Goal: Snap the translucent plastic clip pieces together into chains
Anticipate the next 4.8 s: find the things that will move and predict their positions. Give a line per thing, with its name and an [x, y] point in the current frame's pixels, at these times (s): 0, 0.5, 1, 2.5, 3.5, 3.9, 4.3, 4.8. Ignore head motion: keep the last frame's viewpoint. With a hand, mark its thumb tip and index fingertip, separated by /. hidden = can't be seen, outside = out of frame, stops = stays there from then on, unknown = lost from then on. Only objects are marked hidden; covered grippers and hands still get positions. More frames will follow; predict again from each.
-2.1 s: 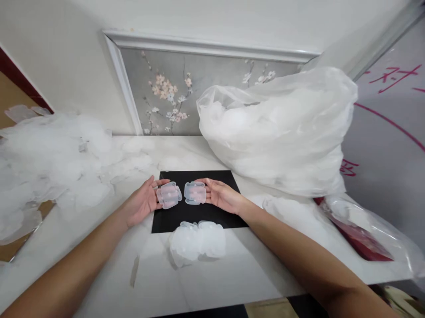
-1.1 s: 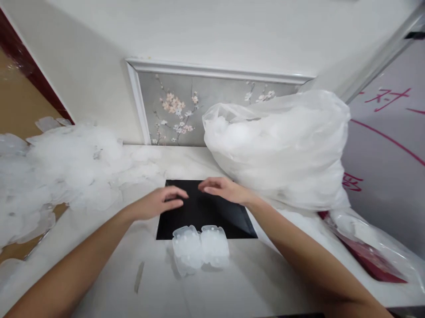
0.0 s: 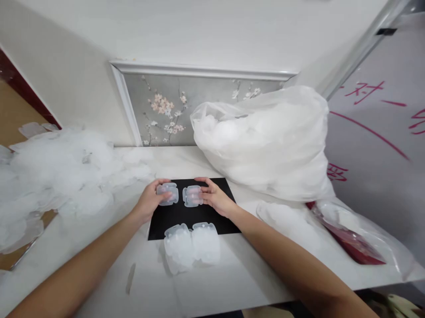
translucent plastic clip piece: [167, 193] [170, 204] [171, 204] [163, 199] [177, 237] hidden hidden hidden
translucent plastic clip piece: [193, 196] [192, 198] [192, 199] [194, 193] [202, 235] hidden hidden hidden
translucent plastic clip piece: hidden hidden hidden hidden hidden [154, 187] [166, 198] [168, 197]
left hand: [174, 189]/[169, 179] [160, 183]/[172, 189] [165, 203]/[174, 188] [165, 187]/[165, 191] [167, 199]/[169, 199] [150, 187]/[150, 182] [167, 202]/[167, 186] [167, 199]/[172, 188]
right hand: [197, 195]/[195, 181] [203, 202]/[195, 185] [207, 206]/[195, 186] [197, 189]/[195, 192] [179, 187]/[173, 182] [167, 184]/[156, 184] [193, 198]/[195, 201] [197, 193]/[194, 188]

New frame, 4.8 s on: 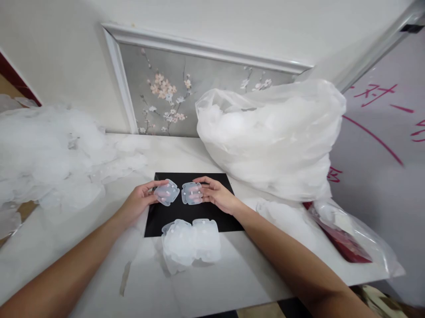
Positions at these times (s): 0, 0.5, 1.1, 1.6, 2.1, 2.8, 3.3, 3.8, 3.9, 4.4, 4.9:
translucent plastic clip piece: [167, 193] [167, 192] [166, 194] [168, 195] [170, 197] [171, 196] [177, 246] hidden hidden hidden hidden
translucent plastic clip piece: [193, 193] [192, 193] [193, 190] [195, 193] [196, 194] [199, 189] [204, 239] hidden hidden hidden hidden
small bunch of translucent clip pieces: hidden hidden hidden hidden hidden hidden hidden [121, 172] [118, 176] [173, 184] [173, 178]
left hand: [166, 195]/[170, 183] [166, 197]/[169, 181] [165, 198]/[171, 186] [161, 183]/[165, 185] [154, 181]/[167, 186] [155, 177]/[169, 183] [162, 282]/[181, 277] [115, 178]/[114, 170] [113, 179]/[115, 176] [162, 197]/[163, 194] [187, 189]/[192, 182]
right hand: [198, 189]/[194, 183] [202, 195]/[196, 182] [200, 192]/[193, 189] [202, 177]/[194, 183] [205, 176]/[193, 183] [211, 167]/[196, 178] [225, 262]/[208, 254] [135, 175]/[128, 163] [128, 170]/[120, 167] [188, 195]/[183, 177] [208, 177]/[206, 179]

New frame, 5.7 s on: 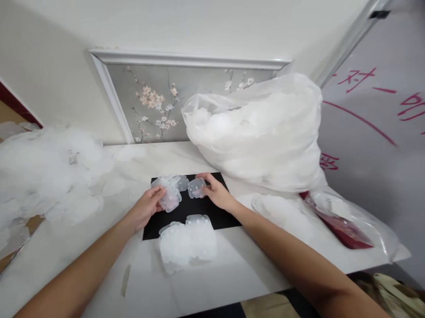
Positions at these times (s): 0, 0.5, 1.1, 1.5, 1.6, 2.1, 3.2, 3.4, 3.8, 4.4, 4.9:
translucent plastic clip piece: [170, 199] [168, 200] [169, 201] [170, 201] [170, 202] [170, 204] [171, 219] [175, 233] hidden hidden hidden
translucent plastic clip piece: [197, 188] [195, 194] [192, 195] [192, 195] [192, 196] [194, 196] [202, 206] [199, 227] stops
translucent plastic clip piece: hidden hidden hidden hidden hidden hidden hidden [136, 196] [136, 197] [151, 201] [164, 199]
translucent plastic clip piece: hidden hidden hidden hidden hidden hidden [179, 185] [179, 185] [179, 185] [191, 194] [190, 194]
left hand: [168, 185]/[167, 195] [168, 198]/[173, 190] [160, 213]/[174, 187] [159, 215]/[175, 187] [159, 216]/[175, 187] [167, 214]/[176, 190] [176, 214]/[178, 208] [182, 234]/[185, 221] [135, 203]/[142, 198] [154, 190]/[153, 191] [162, 192]/[168, 185]
right hand: [201, 187]/[196, 177] [195, 188]/[193, 190] [203, 197]/[194, 184] [204, 206]/[191, 182] [204, 207]/[190, 183] [198, 201]/[189, 190] [195, 198]/[199, 199] [192, 229]/[192, 218] [190, 198]/[181, 196] [200, 193]/[197, 194] [198, 192]/[193, 186]

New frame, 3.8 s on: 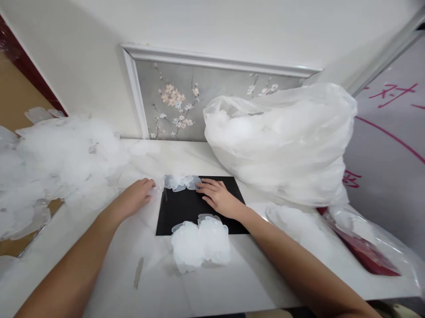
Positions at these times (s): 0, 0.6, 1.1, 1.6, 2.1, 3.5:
translucent plastic clip piece: [153, 189] [171, 194] [183, 194] [184, 195] [186, 196] [194, 234]
translucent plastic clip piece: [195, 183] [207, 193] [206, 193] [205, 193] [204, 192] [213, 223]
left hand: [150, 195]/[156, 191] [172, 184]/[170, 185] [179, 188]/[184, 181] [174, 211]/[189, 185] [180, 202]/[190, 198] [196, 249]/[199, 216]
right hand: [203, 197]/[195, 194] [215, 193]/[212, 193] [213, 191]/[209, 186] [221, 202]/[206, 187] [213, 194]/[205, 193] [214, 241]/[202, 211]

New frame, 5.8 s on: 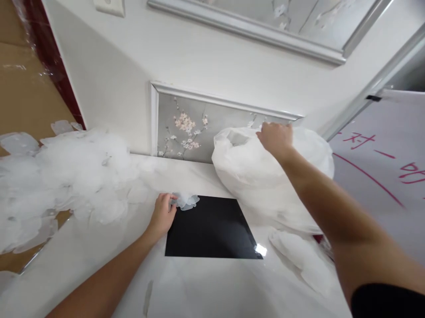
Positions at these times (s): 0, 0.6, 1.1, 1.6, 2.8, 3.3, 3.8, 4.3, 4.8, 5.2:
translucent plastic clip piece: hidden [169, 193] [189, 218] [189, 213] [189, 213] [187, 216] [188, 221] [193, 216] [193, 226] [191, 257]
translucent plastic clip piece: hidden [202, 187] [211, 212] [210, 212] [210, 211] [209, 212] [209, 213] [213, 210] [213, 217] [218, 252]
left hand: [174, 204]/[177, 201] [175, 196]/[171, 199] [191, 214]/[192, 206] [182, 219]/[193, 200] [185, 194]/[191, 200] [186, 212]/[193, 205] [191, 219]/[194, 212] [195, 209]/[193, 206] [195, 216]/[198, 213] [196, 248]/[200, 249]
right hand: [254, 132]/[260, 132] [201, 187]/[199, 190] [217, 208]/[215, 204] [223, 221]/[215, 201] [222, 225]/[212, 202] [223, 227]/[211, 205] [216, 220]/[208, 207] [219, 206]/[216, 204] [220, 205]/[218, 209] [212, 238]/[216, 237]

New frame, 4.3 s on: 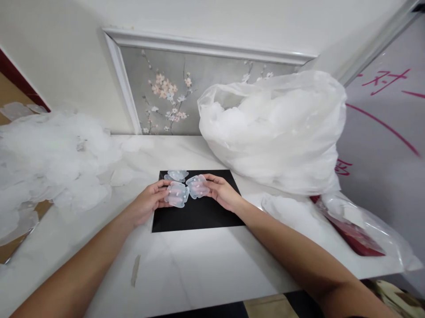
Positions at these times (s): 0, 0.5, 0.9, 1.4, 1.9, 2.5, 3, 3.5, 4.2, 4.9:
translucent plastic clip piece: [177, 194] [177, 204] [175, 234] stops
translucent plastic clip piece: [197, 186] [198, 193] [203, 225] stops
translucent plastic clip piece: hidden hidden [174, 181] [171, 180] [171, 188] [173, 193] [172, 195] [172, 187] [173, 194] [172, 226]
translucent plastic clip piece: hidden hidden [178, 175] [174, 175] [193, 181] [194, 181] [193, 184] [197, 184] [196, 187] [204, 215]
left hand: [175, 189]/[176, 185] [176, 195]/[181, 191] [177, 227]/[182, 227] [169, 186]/[171, 188] [165, 185]/[163, 186] [169, 179]/[171, 181] [169, 192]/[175, 179] [173, 185]/[171, 187] [162, 173]/[176, 181] [185, 224]/[187, 220]
right hand: [202, 182]/[200, 179] [202, 181]/[203, 184] [194, 215]/[200, 212] [181, 178]/[176, 178] [199, 179]/[200, 178] [200, 182]/[197, 178] [198, 188]/[195, 174] [202, 176]/[199, 179] [202, 178]/[197, 179] [199, 202]/[198, 204]

